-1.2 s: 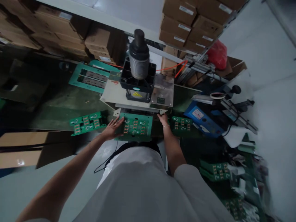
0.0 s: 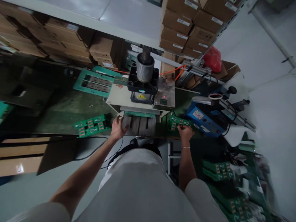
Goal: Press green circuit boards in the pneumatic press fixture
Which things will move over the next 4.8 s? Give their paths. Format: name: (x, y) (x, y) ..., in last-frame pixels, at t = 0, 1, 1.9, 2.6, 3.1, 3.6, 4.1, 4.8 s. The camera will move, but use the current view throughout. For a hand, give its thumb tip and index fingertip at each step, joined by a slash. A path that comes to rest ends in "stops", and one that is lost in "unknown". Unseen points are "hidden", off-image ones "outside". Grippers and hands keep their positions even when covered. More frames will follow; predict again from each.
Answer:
green circuit board: hidden hidden (98, 124) (91, 125) stops
green circuit board: (179, 124) (167, 127) (156, 128) (139, 129) (139, 130) (138, 128) (140, 116) hidden
left hand: (127, 124)/(124, 117) (136, 124)/(138, 118) (103, 131)/(99, 117) (127, 135)/(129, 122) (127, 136)/(129, 123) (126, 134)/(127, 122) (129, 124)/(125, 114) (127, 125)/(124, 116)
right hand: (179, 126)/(181, 127) (166, 130)/(168, 132) (155, 130)/(158, 132) (140, 132)/(147, 126) (151, 127)/(156, 120) unknown

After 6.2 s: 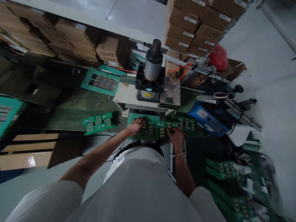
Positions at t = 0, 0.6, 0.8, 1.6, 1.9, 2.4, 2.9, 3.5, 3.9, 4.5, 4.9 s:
green circuit board: (146, 126) (118, 123) (99, 122) (96, 123) stops
green circuit board: (169, 128) (163, 126) (149, 126) (143, 126) (143, 126) (143, 126) (142, 125) hidden hidden hidden hidden
green circuit board: (187, 124) (187, 124) (187, 124) (187, 124) (187, 124) (187, 124) (187, 124) (185, 122) (185, 121) (177, 124) (174, 126)
left hand: (140, 132)/(146, 121) (118, 131)/(118, 115) (104, 125)/(99, 116) (133, 135)/(136, 121) (133, 133)/(134, 120) (132, 132)/(129, 119) (132, 129)/(126, 117) (132, 123)/(126, 113) (129, 120)/(124, 112) (130, 119)/(131, 113) (135, 122)/(137, 115)
right hand: (168, 129)/(170, 131) (163, 128)/(165, 130) (150, 128)/(153, 130) (147, 134)/(152, 122) (148, 134)/(152, 122) (161, 117)/(164, 114) (170, 114)/(170, 112) (185, 123)/(187, 126) (185, 124)/(186, 126) (175, 127)/(176, 129) (173, 128)/(174, 130)

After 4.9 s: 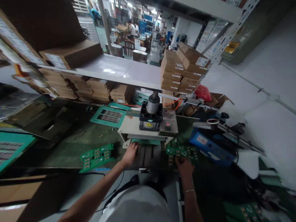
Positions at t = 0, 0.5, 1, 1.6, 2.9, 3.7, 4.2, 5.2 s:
green circuit board: hidden (147, 157) (130, 154) (100, 155) stops
green circuit board: (178, 154) (177, 157) (169, 155) (145, 156) (146, 155) hidden hidden (147, 144)
green circuit board: (192, 154) (192, 154) (192, 154) (192, 154) (192, 154) (188, 150) (189, 150) (177, 152)
left hand: (138, 152)/(140, 144) (143, 166)/(148, 151) (126, 166)/(129, 145) (111, 159)/(111, 146) (133, 164)/(135, 150) (136, 149)/(131, 142) (136, 152)/(134, 145) (142, 152)/(142, 144)
right hand: (176, 157)/(179, 160) (176, 160)/(178, 162) (169, 158)/(172, 162) (144, 158)/(149, 158) unknown

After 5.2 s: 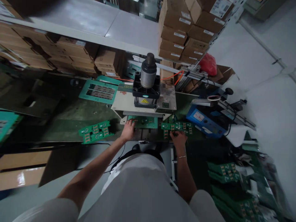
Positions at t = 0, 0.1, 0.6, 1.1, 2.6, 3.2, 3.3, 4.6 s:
green circuit board: (142, 121) (143, 125) (143, 132) (96, 132) stops
green circuit board: (172, 129) (172, 130) (170, 132) (145, 135) (141, 132) hidden hidden hidden
green circuit board: (187, 128) (187, 128) (187, 128) (187, 128) (187, 128) (184, 125) (184, 125) (174, 130)
left hand: (137, 129)/(137, 122) (139, 132)/(139, 123) (139, 141)/(145, 126) (102, 136)/(99, 125) (130, 139)/(131, 127) (133, 129)/(128, 120) (133, 129)/(128, 121) (137, 125)/(137, 119)
right hand: (172, 132)/(173, 134) (171, 132)/(173, 134) (170, 133)/(172, 135) (146, 136)/(149, 137) unknown

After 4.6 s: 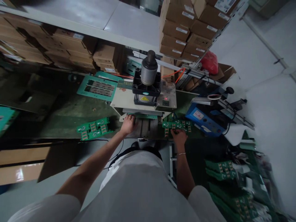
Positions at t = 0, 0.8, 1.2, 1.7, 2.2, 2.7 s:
green circuit board: hidden (144, 129) (101, 127) (93, 129) stops
green circuit board: (173, 128) (168, 130) (151, 131) (139, 130) stops
left hand: (136, 122)/(136, 117) (140, 140)/(146, 126) (99, 137)/(99, 121) (120, 134)/(119, 122) (131, 138)/(132, 124) (129, 137)/(131, 124)
right hand: (172, 130)/(174, 132) (168, 130)/(170, 132) (153, 131)/(156, 133) (139, 131)/(145, 131) (147, 137)/(151, 126) unknown

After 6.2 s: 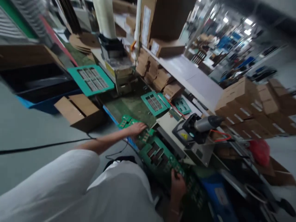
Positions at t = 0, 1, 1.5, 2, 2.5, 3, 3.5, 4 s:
green circuit board: (144, 133) (130, 125) stops
green circuit board: (174, 170) (160, 155) (158, 157) (158, 156) (168, 147) hidden hidden hidden
green circuit board: (196, 193) (196, 193) (196, 193) (196, 193) (197, 188) (199, 191) (191, 181) (185, 178)
left hand: (136, 141)/(146, 130) (148, 156)/(157, 146) (147, 155)/(155, 144) (147, 152)/(153, 139) (156, 149)/(161, 138) (155, 147)/(159, 138) (155, 144)/(159, 140) (155, 145)/(159, 142)
right hand: (173, 172)/(171, 176) (160, 162)/(168, 159) (168, 165)/(175, 161) unknown

